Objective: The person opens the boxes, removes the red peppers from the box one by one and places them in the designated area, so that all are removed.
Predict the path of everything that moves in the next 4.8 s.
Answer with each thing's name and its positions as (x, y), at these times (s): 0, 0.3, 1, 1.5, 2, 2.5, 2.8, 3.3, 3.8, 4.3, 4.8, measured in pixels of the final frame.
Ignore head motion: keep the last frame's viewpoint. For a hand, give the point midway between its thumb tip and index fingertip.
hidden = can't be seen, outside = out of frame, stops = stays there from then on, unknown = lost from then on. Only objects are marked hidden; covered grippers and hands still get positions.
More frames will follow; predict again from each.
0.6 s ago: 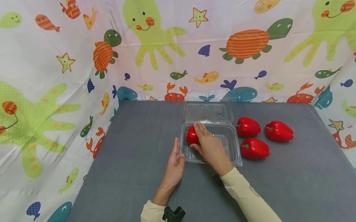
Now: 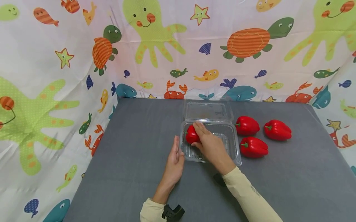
red bell pepper: (195, 134) (197, 134) (205, 129) (215, 129) (227, 129) (238, 130) (246, 131) (256, 132) (263, 134) (268, 135) (279, 137)
right hand: (194, 134) (195, 134) (204, 130) (214, 130) (226, 132) (238, 132) (245, 132) (256, 132) (263, 134) (268, 135) (280, 136)

